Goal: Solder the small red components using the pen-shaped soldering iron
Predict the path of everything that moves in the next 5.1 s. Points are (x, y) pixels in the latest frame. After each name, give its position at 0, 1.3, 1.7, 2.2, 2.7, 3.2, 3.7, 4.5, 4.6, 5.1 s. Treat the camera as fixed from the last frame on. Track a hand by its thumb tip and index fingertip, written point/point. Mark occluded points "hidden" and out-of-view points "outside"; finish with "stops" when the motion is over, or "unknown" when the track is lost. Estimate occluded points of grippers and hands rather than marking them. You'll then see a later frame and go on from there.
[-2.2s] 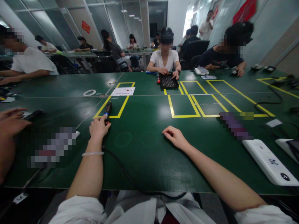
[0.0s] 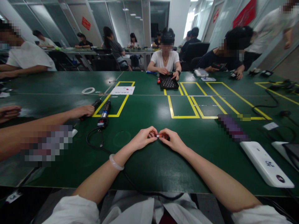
black and blue pen-shaped corded tool: (105, 114) (105, 114) (105, 114) (104, 114) (110, 114) (144, 118) (157, 123) (160, 120) (161, 120) (128, 111)
left hand: (158, 138)/(158, 135) (159, 136)/(159, 134) (157, 133)/(157, 131) (110, 122)/(102, 118) (117, 124)/(110, 119) (146, 131)/(144, 120) (157, 139)/(158, 125) (160, 135)/(159, 122) (158, 135)/(158, 122) (128, 123)/(124, 114)
right hand: (160, 139)/(158, 136) (159, 138)/(161, 134) (161, 136)/(161, 134) (161, 136)/(160, 134) (160, 135)/(160, 134) (160, 135)/(161, 133) (160, 135)/(161, 133) (163, 134)/(160, 134) stops

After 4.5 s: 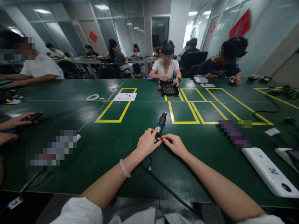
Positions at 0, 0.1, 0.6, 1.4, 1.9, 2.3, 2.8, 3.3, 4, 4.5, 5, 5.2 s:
black and blue pen-shaped corded tool: (160, 126) (161, 126) (130, 118) (107, 117) (106, 118) (106, 118) (106, 118) (106, 118) (106, 118) (106, 117) (111, 119) (122, 119)
small red component: (159, 139) (159, 139) hidden hidden (154, 133) (161, 143) (161, 141) stops
left hand: (161, 141)/(159, 128) (159, 141)/(159, 128) (130, 128)/(127, 120) (107, 126)/(104, 126) (153, 134)/(156, 129) (161, 143)/(163, 132) (160, 142)/(161, 140) (161, 140)/(161, 140) (149, 132)/(149, 129) (110, 126)/(102, 123) (117, 128)/(110, 123) (127, 130)/(121, 122)
right hand: (164, 139)/(160, 140) (164, 140)/(160, 140) (166, 139)/(163, 140) (165, 140)/(162, 141) (163, 141)/(161, 139) (160, 145)/(160, 143) (161, 144)/(161, 140) (161, 142)/(161, 139) stops

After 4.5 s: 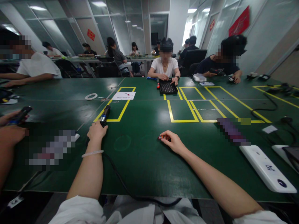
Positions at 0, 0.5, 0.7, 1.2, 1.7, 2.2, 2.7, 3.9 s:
black and blue pen-shaped corded tool: (105, 116) (110, 118) (120, 118) (151, 124) (156, 127) (156, 127) (157, 124) (115, 116)
left hand: (108, 125)/(101, 122) (115, 127)/(109, 122) (125, 128)/(120, 121) (153, 139)/(151, 126) (157, 143)/(156, 130) (159, 142)/(157, 129) (155, 138)/(154, 126) (115, 126)/(112, 122)

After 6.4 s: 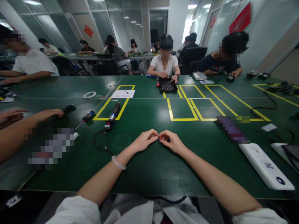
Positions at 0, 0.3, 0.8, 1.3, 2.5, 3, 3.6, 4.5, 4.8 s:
black and blue pen-shaped corded tool: (113, 116) (113, 116) (113, 116) (113, 116) (141, 121) (153, 126) (156, 128) (156, 124) (139, 117)
left hand: (159, 138)/(159, 137) (159, 139)/(160, 135) (159, 139)/(159, 137) (126, 120)/(121, 115) (145, 133)/(142, 123) (155, 141)/(154, 128) (158, 143)/(157, 130) (156, 138)/(154, 126) (141, 128)/(137, 120)

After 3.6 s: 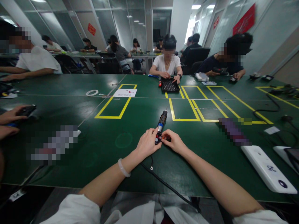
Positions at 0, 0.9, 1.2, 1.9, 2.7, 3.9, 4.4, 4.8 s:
black and blue pen-shaped corded tool: (161, 126) (162, 123) (145, 116) (118, 115) stops
small red component: (160, 139) (158, 136) hidden hidden (139, 121) (161, 138) (161, 136) (161, 136)
left hand: (160, 142)/(160, 129) (159, 138)/(157, 125) (144, 127)/(140, 118) (117, 124)/(113, 117) (137, 123)/(139, 122) (161, 140)/(161, 137) stops

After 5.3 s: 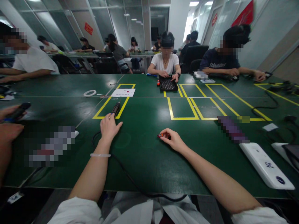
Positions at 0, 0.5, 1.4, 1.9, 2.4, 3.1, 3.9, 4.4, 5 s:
black and blue pen-shaped corded tool: (114, 112) (114, 116) (156, 125) (158, 126) (160, 125) (128, 115) (109, 113) stops
left hand: (122, 122)/(116, 115) (118, 127)/(113, 121) (157, 141)/(156, 128) (158, 142)/(158, 129) (160, 140)/(158, 127) (128, 126)/(125, 118) (109, 123)/(107, 122) (118, 118)/(117, 117) (159, 138)/(160, 133)

